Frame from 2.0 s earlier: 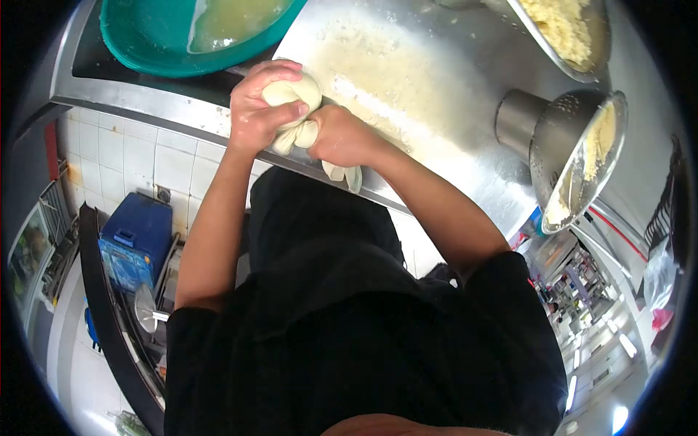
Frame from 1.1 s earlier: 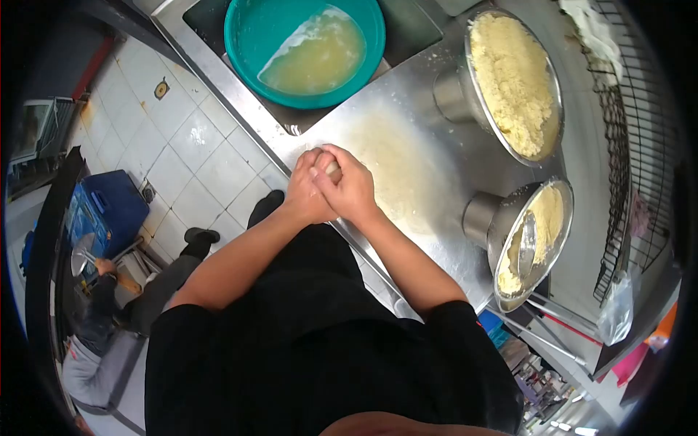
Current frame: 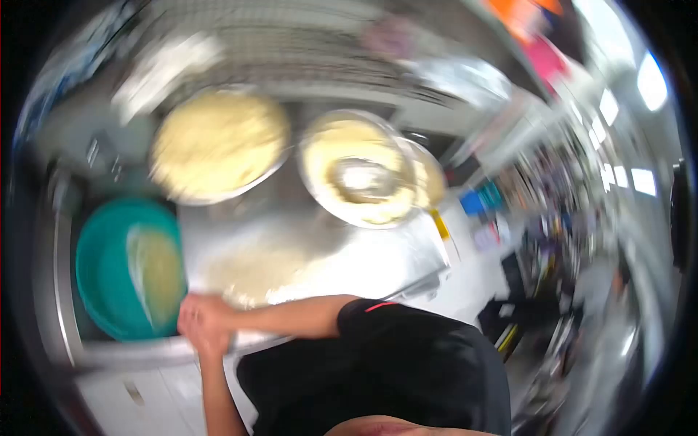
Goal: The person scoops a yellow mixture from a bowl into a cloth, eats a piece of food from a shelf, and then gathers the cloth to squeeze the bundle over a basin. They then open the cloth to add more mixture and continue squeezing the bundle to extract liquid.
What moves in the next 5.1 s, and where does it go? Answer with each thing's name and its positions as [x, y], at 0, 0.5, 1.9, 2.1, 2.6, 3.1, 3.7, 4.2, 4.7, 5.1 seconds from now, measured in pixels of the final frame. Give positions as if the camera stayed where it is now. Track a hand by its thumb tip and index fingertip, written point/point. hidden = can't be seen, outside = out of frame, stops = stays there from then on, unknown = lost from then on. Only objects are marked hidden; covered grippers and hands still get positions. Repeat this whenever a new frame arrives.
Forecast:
cream straining cloth: [210, 327] [215, 336] [131, 305] [104, 325] [82, 351] [110, 312] [247, 298] [442, 235] [439, 177] [427, 167]
left hand: [225, 315]/[207, 299] [230, 324]/[214, 311] [124, 301]/[123, 292] [97, 321]/[99, 314] [71, 351]/[73, 338] [100, 319]/[96, 292] [247, 303]/[249, 266] [447, 219]/[446, 203] [422, 169]/[416, 170] [410, 174]/[407, 178]
right hand: [190, 321]/[186, 316] [222, 345]/[215, 328] [291, 274]/[312, 260] [258, 276]/[283, 258] [251, 252]/[269, 238] [160, 261]/[167, 249] [264, 262]/[223, 276] [457, 244]/[428, 227] [451, 175]/[451, 161] [439, 148]/[441, 144]

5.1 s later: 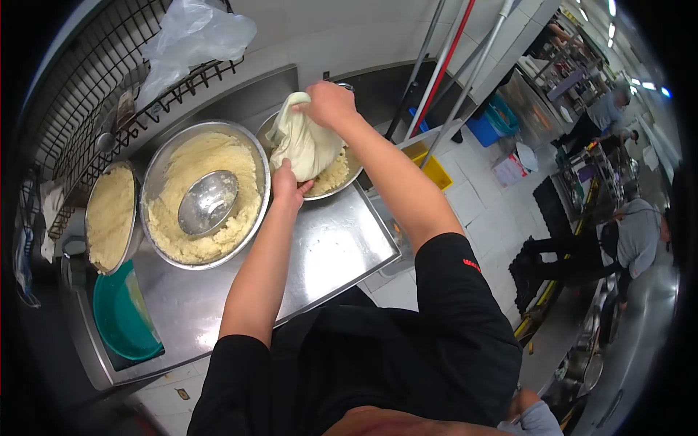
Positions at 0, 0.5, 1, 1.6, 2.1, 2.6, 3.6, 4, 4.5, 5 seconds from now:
cream straining cloth: [302, 140] [310, 124] [302, 87] [321, 63] [238, 176] [104, 347] [169, 308] [183, 301] [181, 299] [177, 303]
left hand: [287, 157]/[294, 158] [281, 107]/[283, 106] [265, 54]/[267, 53] [291, 57]/[296, 55] [141, 164]/[178, 121] [70, 345]/[70, 330] [172, 324]/[160, 308] [157, 288]/[148, 275] [164, 295]/[152, 279] [199, 337]/[182, 314]
right hand: [292, 112]/[307, 100] [287, 90]/[305, 75] [328, 89]/[321, 78] [352, 27]/[345, 10] [365, 13]/outside [119, 336]/[105, 328] [230, 300]/[235, 296] [201, 271]/[201, 254] [206, 333]/[201, 303] [223, 316]/[230, 308]

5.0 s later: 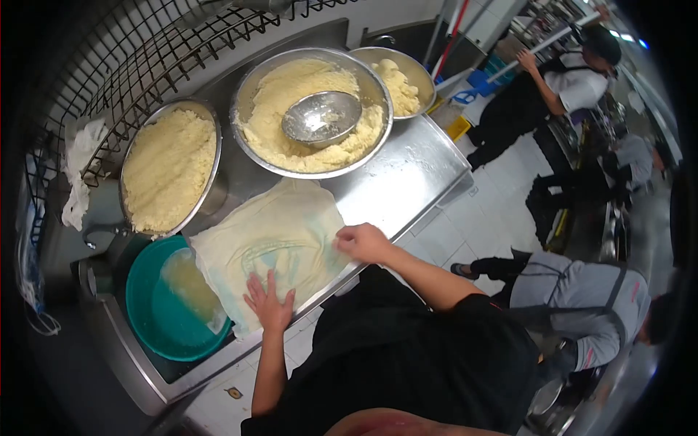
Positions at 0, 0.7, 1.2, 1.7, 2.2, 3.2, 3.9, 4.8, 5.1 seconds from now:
small steel scoop bowl: [322, 119] [305, 119] [309, 88] [302, 81] [313, 43] [335, 95] [337, 73] [328, 92] [332, 89]
left hand: [289, 294]/[266, 271] [302, 160]/[258, 152] [302, 161]/[261, 152] [316, 151]/[270, 146] [312, 155]/[285, 154] [315, 148]/[288, 140] [346, 138]/[348, 123] [338, 142]/[300, 122] [316, 139]/[285, 121]
right hand: [339, 244]/[340, 237] [321, 100]/[318, 98] [331, 84]/[310, 62] [320, 85]/[289, 76] [329, 52]/[303, 35] [360, 99]/[329, 78] [365, 74]/[339, 52] [349, 103]/[331, 75] [348, 106]/[336, 76]

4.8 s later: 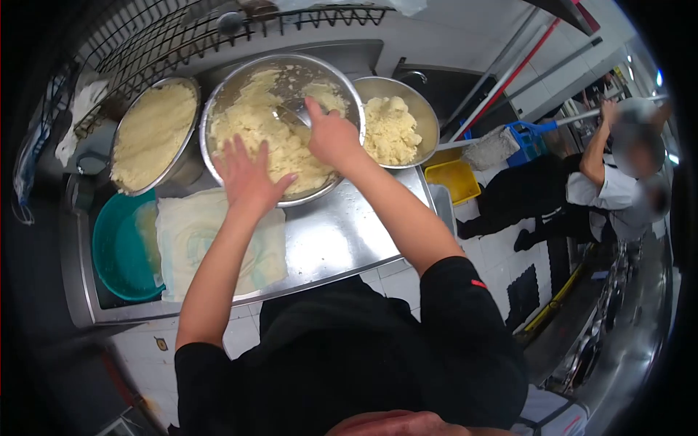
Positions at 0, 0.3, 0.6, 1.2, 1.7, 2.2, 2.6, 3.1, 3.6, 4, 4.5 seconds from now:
small steel scoop bowl: [297, 118] [300, 115] [290, 124] [284, 134] [288, 123] [248, 134] [179, 221] [191, 235] [181, 237] [172, 250] [182, 236]
portion of yellow mixture: hidden hidden [272, 156] [266, 142] [275, 118] [230, 133] [162, 229] [185, 256] [191, 264] [194, 277] [184, 270]
left hand: [288, 172]/[260, 140] [266, 162]/[242, 136] [268, 157]/[242, 132] [288, 149]/[250, 119] [285, 113]/[263, 86] [196, 117]/[188, 102] [138, 208]/[131, 189] [170, 232]/[177, 219] [196, 250]/[181, 232] [204, 260]/[190, 240] [191, 261]/[187, 246]
right hand: [319, 134]/[313, 99] [315, 138]/[317, 102] [307, 142]/[309, 112] [301, 149]/[301, 125] [306, 139]/[315, 118] [271, 154]/[277, 114] [201, 236]/[198, 194] [212, 246]/[192, 225] [206, 252]/[184, 229] [199, 262]/[177, 242] [210, 250]/[193, 219]

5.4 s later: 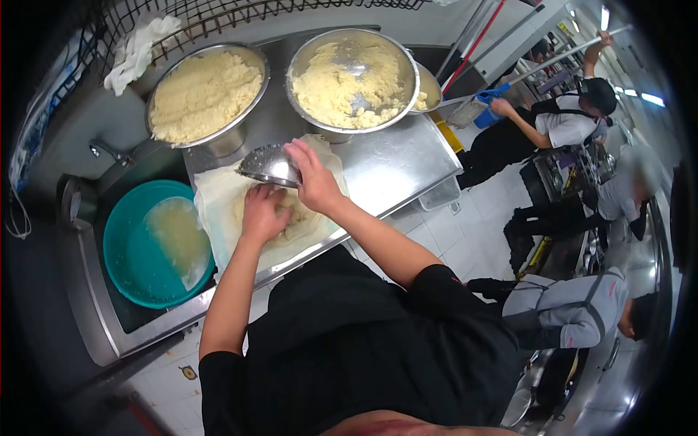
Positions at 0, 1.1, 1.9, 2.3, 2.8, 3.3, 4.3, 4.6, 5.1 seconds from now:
cream straining cloth: [273, 209] [273, 209] [273, 209] [273, 209] [273, 209] [273, 209] [271, 202] [270, 205] [267, 190]
small steel scoop bowl: [272, 166] [350, 73] [358, 46] [338, 72] [335, 75] [344, 81] [351, 86] stops
large steel colander of yellow mixture: [352, 81] [352, 81] [347, 79] [346, 77] [344, 70] [351, 78] [337, 90] stops
left hand: [288, 210]/[282, 191] [319, 114]/[317, 114] [311, 110]/[301, 110] [301, 105]/[292, 105] [308, 102]/[294, 94] [298, 112]/[290, 105] [235, 266]/[220, 262] [223, 252]/[218, 246] [267, 197]/[264, 188]
right hand: [308, 177]/[290, 146] [377, 68]/[360, 43] [365, 48]/[354, 30] [364, 71]/[337, 61] [355, 90]/[344, 65] [361, 83]/[363, 72] [338, 218]/[351, 204] [349, 209]/[355, 203] [295, 194]/[295, 188]

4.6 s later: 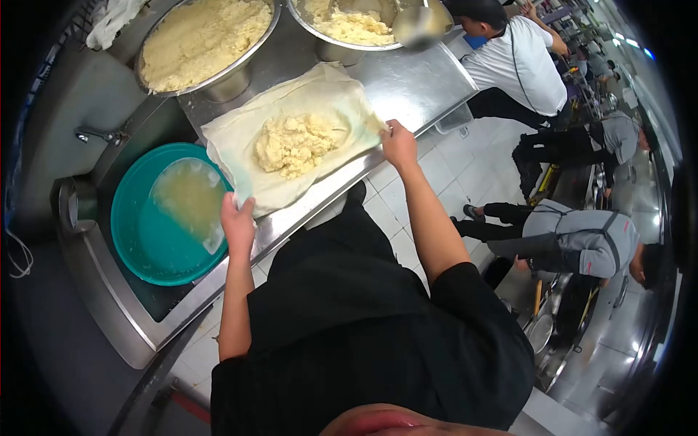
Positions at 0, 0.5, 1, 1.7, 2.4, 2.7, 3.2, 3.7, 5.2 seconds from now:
cream straining cloth: [292, 140] [294, 121] [297, 114] [299, 115] [290, 108] [285, 113] [290, 109] [285, 120] [297, 128]
portion of yellow mixture: [297, 143] [303, 146] [296, 152] [292, 134] [288, 116] [284, 118] [286, 117] [280, 128] hidden
left hand: [251, 199]/[244, 194] [300, 126]/[294, 118] [292, 119]/[287, 124] [307, 149]/[295, 140] [317, 147]/[317, 140] [312, 151]/[311, 138] [286, 150]/[288, 139] [240, 139]/[237, 128] [288, 136]/[277, 125]
right hand: [381, 133]/[385, 126] [330, 119]/[328, 114] [321, 183]/[309, 173] [322, 168]/[324, 164] [303, 172]/[312, 113] [292, 159]/[295, 136] [299, 159]/[291, 138] [304, 163]/[289, 151] [308, 87]/[312, 80]

